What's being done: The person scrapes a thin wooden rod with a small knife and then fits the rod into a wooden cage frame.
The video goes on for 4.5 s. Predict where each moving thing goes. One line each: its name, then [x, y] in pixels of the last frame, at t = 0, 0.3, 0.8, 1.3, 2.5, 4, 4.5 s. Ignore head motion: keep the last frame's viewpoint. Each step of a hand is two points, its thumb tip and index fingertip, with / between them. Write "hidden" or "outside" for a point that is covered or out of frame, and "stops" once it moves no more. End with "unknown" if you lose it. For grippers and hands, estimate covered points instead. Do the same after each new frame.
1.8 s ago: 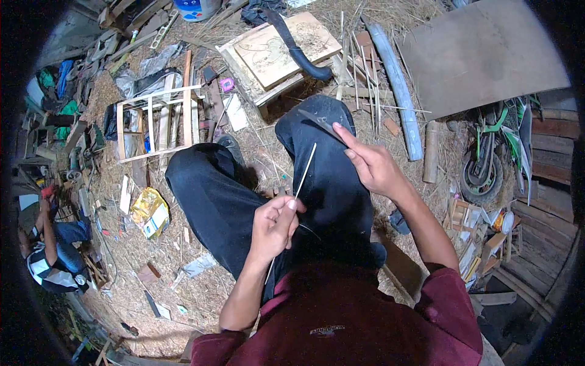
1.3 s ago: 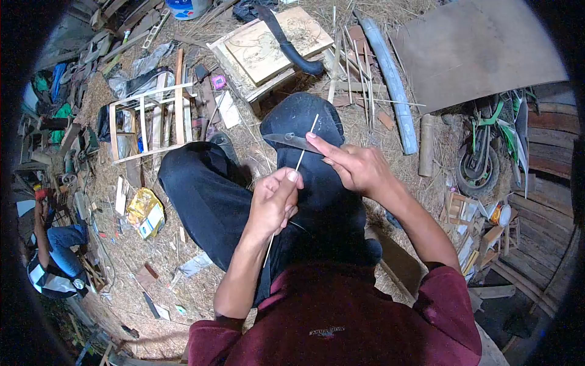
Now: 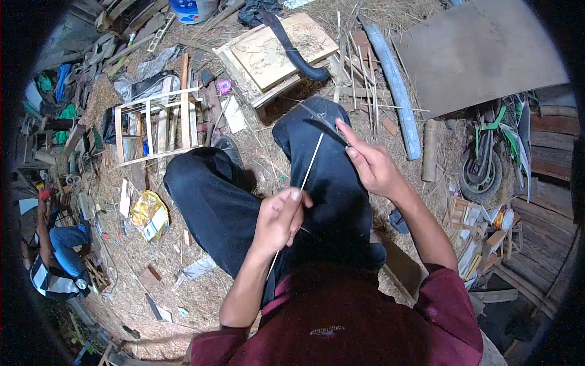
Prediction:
thin wooden rod: [295, 203] [305, 186] [296, 205] [304, 209] [291, 231] [269, 192] [283, 228]
small knife: [333, 129] [318, 149] [319, 141] [377, 107] [323, 135] [323, 76] [313, 163]
left hand: [296, 189]/[308, 207] [306, 167]/[316, 186] [291, 199]/[298, 219] [295, 208]/[303, 229] [300, 201]/[310, 215] [276, 133]/[288, 132] [297, 171]/[297, 173]
right hand: [346, 150]/[338, 121] [341, 166]/[322, 140] [343, 159]/[326, 132] [354, 133]/[350, 127] [344, 158]/[329, 129] [316, 81]/[310, 86] [330, 154]/[337, 165]

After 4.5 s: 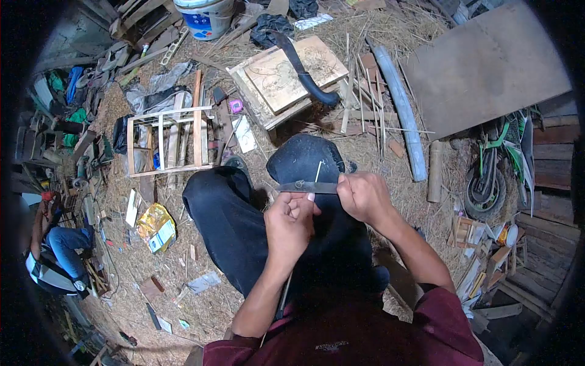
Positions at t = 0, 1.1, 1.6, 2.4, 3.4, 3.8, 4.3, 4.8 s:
thin wooden rod: [296, 249] [317, 239] [315, 226] [300, 258] [308, 260] [320, 233] [320, 230] [317, 234]
small knife: [325, 188] [339, 185] [336, 187] [350, 175] [346, 183] [337, 184] [341, 183] [345, 185]
left hand: [311, 196]/[310, 198] [330, 199]/[331, 204] [329, 191]/[332, 197] [310, 221]/[314, 225] [329, 210]/[331, 214] [331, 199]/[333, 205] [335, 202]/[337, 202] [335, 203]/[334, 205]
right hand: [342, 180]/[347, 190] [357, 178]/[361, 185] [353, 179]/[360, 184] [367, 172]/[365, 179] [363, 178]/[363, 183] stops

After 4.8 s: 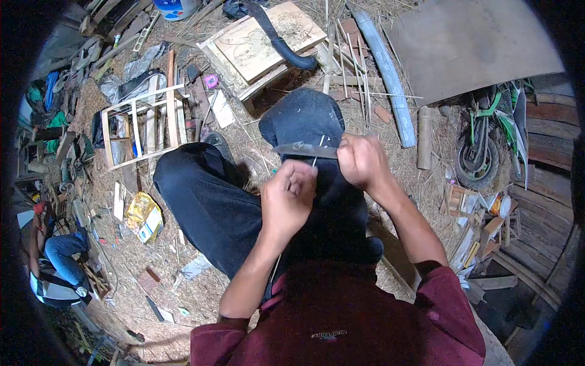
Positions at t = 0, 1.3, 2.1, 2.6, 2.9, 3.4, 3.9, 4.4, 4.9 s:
thin wooden rod: [295, 209] [294, 206] [270, 215] [262, 202] [274, 187] [284, 155] [280, 196] [297, 153] [292, 178]
small knife: [324, 152] [321, 151] [319, 91] [309, 65] [287, 149] [289, 160] [303, 138] [304, 151] [309, 137]
left hand: [313, 172]/[312, 174] [314, 166]/[311, 163] [283, 168]/[292, 176] [264, 173]/[278, 177] [279, 157]/[290, 162] [281, 165]/[290, 171] [277, 206]/[287, 212] [286, 178]/[296, 185] [282, 201]/[290, 210]
right hand: [343, 144]/[345, 151] [340, 144]/[346, 150] [298, 129]/[300, 135] [290, 101]/[293, 107] [317, 165]/[290, 142] [321, 176]/[290, 158] [331, 160]/[306, 137] [336, 172]/[306, 150] [339, 160]/[314, 136]

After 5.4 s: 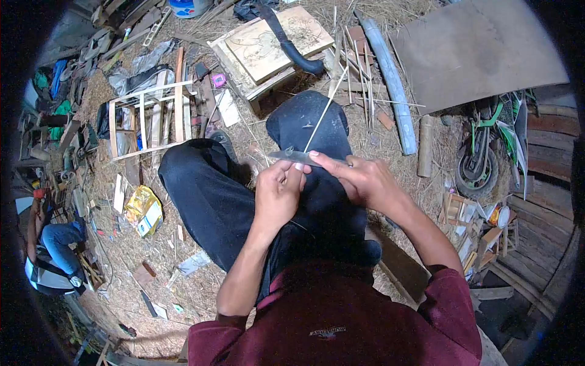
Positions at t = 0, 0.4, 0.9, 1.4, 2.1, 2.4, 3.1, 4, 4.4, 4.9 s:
thin wooden rod: [314, 133] [294, 182] [306, 122] [307, 137] [300, 160] [270, 192] [308, 119] [305, 122] [306, 121] [283, 196]
small knife: [309, 159] [327, 132] [310, 124] [318, 113] [322, 114] [333, 108] [312, 124] [322, 136] [304, 136] [329, 118]
left hand: [299, 165]/[307, 174] [281, 206]/[289, 215] [299, 145]/[307, 161] [291, 175]/[297, 191] [285, 203]/[290, 217] [257, 235]/[266, 248] [293, 153]/[302, 172] [290, 159]/[302, 172] [293, 148]/[299, 162] [260, 233]/[265, 250]
right hand: [342, 179]/[316, 156] [350, 154]/[338, 126] [325, 135]/[337, 134] [330, 125]/[345, 133] [333, 126]/[348, 134] [341, 120]/[352, 130] [329, 137]/[336, 132] [337, 141]/[346, 142] [322, 148]/[334, 149] [341, 134]/[352, 137]

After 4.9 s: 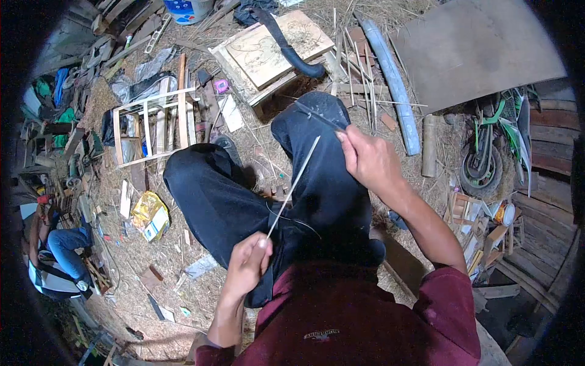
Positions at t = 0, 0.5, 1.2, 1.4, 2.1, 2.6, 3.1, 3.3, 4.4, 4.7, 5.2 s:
thin wooden rod: [286, 201] [307, 131] [289, 191] [264, 199] [306, 150] [288, 176] [302, 143] [301, 141] [288, 177] [305, 138] [295, 192]
small knife: [330, 124] [311, 147] [326, 125] [339, 121] [318, 135] [341, 118] [312, 147] [311, 145] [356, 113] [310, 156] [326, 136]
left hand: [265, 237]/[270, 254] [295, 153]/[308, 171] [266, 233]/[270, 248] [252, 243]/[255, 259] [291, 191]/[298, 208] [269, 228]/[278, 243] [290, 181]/[298, 190] [290, 177]/[302, 188] [274, 226]/[284, 239] [299, 169]/[304, 176] [282, 229]/[287, 236]
right hand: [341, 139]/[352, 142] [327, 160]/[330, 153] [342, 141]/[346, 138] [350, 137]/[352, 134] [336, 149]/[339, 144] [349, 135]/[351, 134] [331, 157]/[335, 151] [330, 157]/[335, 153] [359, 134]/[358, 134] [331, 168]/[336, 163] [344, 151]/[348, 147]

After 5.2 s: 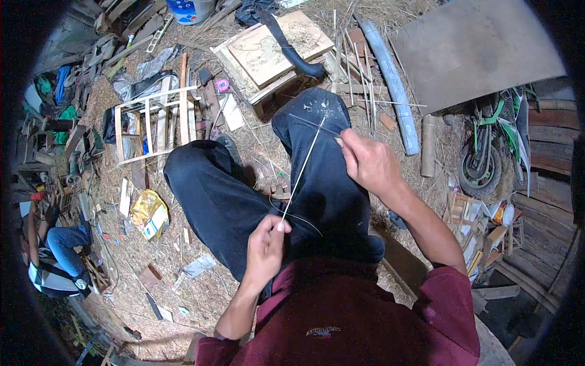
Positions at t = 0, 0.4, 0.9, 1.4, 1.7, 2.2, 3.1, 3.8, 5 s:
thin wooden rod: [295, 186] [294, 159] [307, 143] [290, 186] [307, 124] [300, 150] [309, 121] [294, 200] [302, 145]
small knife: [325, 131] [337, 121] [315, 130] [328, 122] [314, 136] [314, 139] [317, 144] [331, 124] [317, 144]
left hand: [282, 223]/[287, 231] [281, 209]/[289, 216] [295, 174]/[303, 190] [277, 215]/[285, 232] [297, 154]/[303, 169] [282, 192]/[286, 207] [297, 157]/[300, 167] [272, 231]/[272, 243] [286, 185]/[292, 182]
right hand: [343, 145]/[347, 142] [350, 141]/[338, 113] [341, 150]/[315, 128] [350, 148]/[329, 125] [341, 153]/[315, 134] [344, 153]/[315, 136] [341, 160]/[316, 142] [352, 145]/[333, 120] [344, 162]/[319, 143]

